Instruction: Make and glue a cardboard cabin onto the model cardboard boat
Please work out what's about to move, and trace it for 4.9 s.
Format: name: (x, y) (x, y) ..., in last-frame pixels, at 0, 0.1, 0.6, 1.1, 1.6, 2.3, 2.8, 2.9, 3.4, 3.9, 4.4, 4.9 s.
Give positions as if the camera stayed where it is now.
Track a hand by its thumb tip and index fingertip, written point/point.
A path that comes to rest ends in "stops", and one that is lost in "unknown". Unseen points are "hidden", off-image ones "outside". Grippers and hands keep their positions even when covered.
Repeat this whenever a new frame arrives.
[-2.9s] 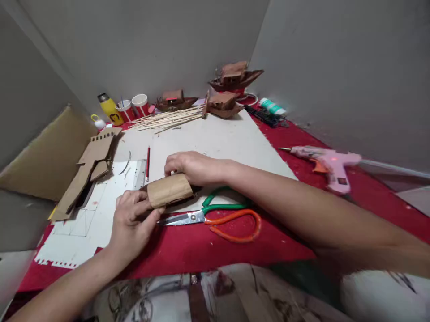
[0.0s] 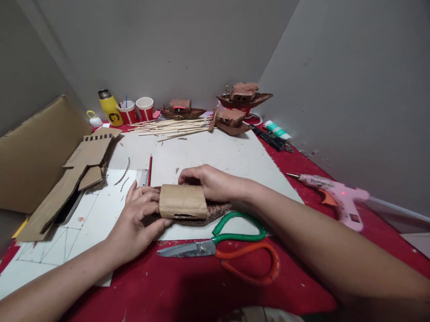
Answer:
curved cardboard cabin piece: (183, 202) (182, 203) (182, 205) (181, 212) (178, 211) (179, 200) (180, 204) (181, 204) (180, 206) (181, 206) (182, 205) (175, 197)
brown model boat hull: (210, 211) (209, 212) (209, 213) (150, 199) (148, 198) (199, 215) (205, 214) (207, 214) (205, 216) (207, 215) (205, 218) (192, 215)
right hand: (192, 193)/(182, 191) (192, 192)/(185, 189) (193, 194)/(190, 194) (191, 194)/(190, 193) (190, 194)/(189, 193) (193, 193)/(187, 193) (192, 193)/(189, 193) (192, 194)/(189, 193) (192, 195)/(187, 196) (192, 196)/(188, 196) (190, 195)/(180, 193) (186, 192)/(175, 185)

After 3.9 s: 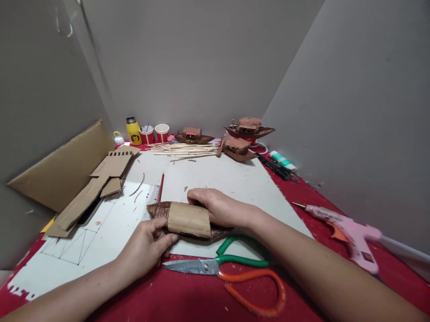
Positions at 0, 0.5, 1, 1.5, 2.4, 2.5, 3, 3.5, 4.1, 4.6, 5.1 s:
curved cardboard cabin piece: (189, 220) (190, 219) (184, 211) (179, 214) (178, 213) (178, 213) (175, 216) (176, 214) stops
brown model boat hull: (212, 232) (211, 234) (199, 230) (195, 234) (196, 234) (197, 234) (148, 191) (195, 235) stops
left hand: (180, 235)/(178, 239) (179, 234)/(179, 237) (170, 223)/(173, 218) (168, 223)/(168, 220) (169, 221)/(172, 216) (169, 221)/(171, 217) (154, 225)/(158, 230) (169, 220)/(167, 220) (169, 222)/(168, 217) (168, 187)/(161, 181) (185, 194)/(179, 183)
right hand: (200, 213)/(196, 211) (198, 212)/(189, 208) (194, 208)/(184, 200) (194, 211)/(185, 204) (194, 209)/(184, 199) (194, 209)/(183, 198) (188, 209)/(179, 196) (192, 210)/(182, 199) (193, 212)/(181, 204) (191, 210)/(179, 202) (193, 210)/(181, 199)

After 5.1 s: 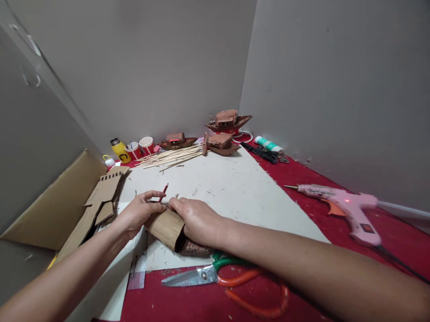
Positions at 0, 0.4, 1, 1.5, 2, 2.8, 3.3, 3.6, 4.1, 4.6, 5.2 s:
curved cardboard cabin piece: (165, 227) (161, 230) (132, 229) (139, 239) (146, 233) (152, 221) (153, 225) (157, 220) (154, 223) (160, 237) (167, 232)
brown model boat hull: (189, 246) (186, 235) (179, 258) stops
left hand: (170, 207)/(166, 196) (163, 203)/(158, 189) (109, 211)/(100, 191) (119, 235)/(108, 223) (127, 229)/(116, 226) (144, 227)/(143, 210) (145, 223)/(147, 215) (147, 224)/(146, 213) (150, 225)/(145, 206) (153, 237)/(151, 210) (155, 226)/(159, 210)
right hand: (184, 221)/(171, 212) (183, 215)/(170, 208) (165, 215)/(156, 171) (153, 250)/(138, 208) (150, 252)/(136, 209) (160, 228)/(148, 199) (158, 224)/(148, 203) (161, 229)/(148, 191) (163, 228)/(147, 189) (163, 225)/(148, 193) (167, 227)/(154, 194)

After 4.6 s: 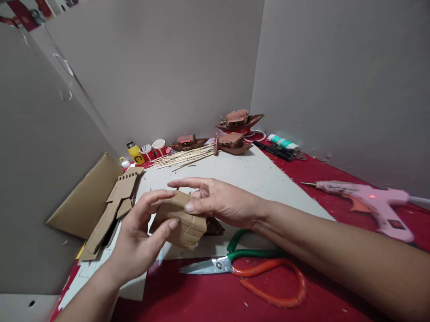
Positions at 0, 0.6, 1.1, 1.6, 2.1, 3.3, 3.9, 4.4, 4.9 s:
curved cardboard cabin piece: (179, 221) (185, 217) (178, 219) (180, 221) (182, 226) (181, 231) (195, 242) (198, 265) (216, 281)
left hand: (173, 221)/(172, 197) (174, 213)/(177, 199) (170, 213)/(172, 203) (172, 211)/(173, 202) (176, 215)/(178, 217) (172, 216)/(175, 222) (175, 236)/(179, 210) (179, 241)/(182, 233) (198, 273)/(203, 246)
right hand: (182, 210)/(167, 185) (187, 210)/(172, 185) (181, 222)/(166, 200) (183, 218)/(180, 226) (181, 219)/(183, 231) (180, 226)/(188, 231) (188, 221)/(198, 225) (204, 211)/(195, 223) (211, 266)/(195, 244)

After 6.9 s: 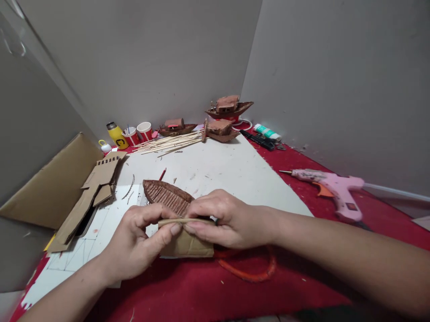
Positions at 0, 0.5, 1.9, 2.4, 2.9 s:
curved cardboard cabin piece: (187, 238) (182, 227) (125, 189) (106, 186) (118, 197)
green and orange handled scissors: (220, 254) (220, 254) (226, 251) (222, 240) (219, 227)
left hand: (179, 226)/(179, 233) (172, 224)/(180, 220) (136, 209)/(142, 200) (119, 208)/(129, 195) (131, 215)/(137, 213)
right hand: (188, 229)/(193, 236) (191, 225)/(191, 233) (255, 265)/(252, 262) unknown

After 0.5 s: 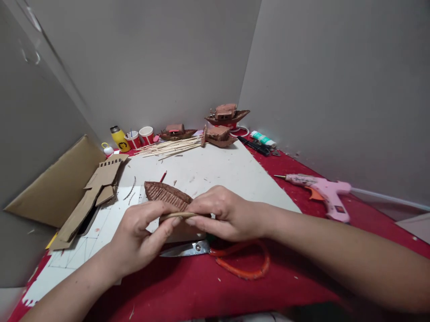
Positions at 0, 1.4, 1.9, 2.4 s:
curved cardboard cabin piece: (183, 224) (131, 187) (115, 183) (125, 194)
green and orange handled scissors: (208, 247) (224, 249) (222, 237) (220, 225)
left hand: (173, 220)/(181, 216) (141, 205)/(146, 198) (126, 203)/(135, 192) (137, 210)/(142, 209)
right hand: (191, 222)/(191, 229) (251, 263)/(248, 260) unknown

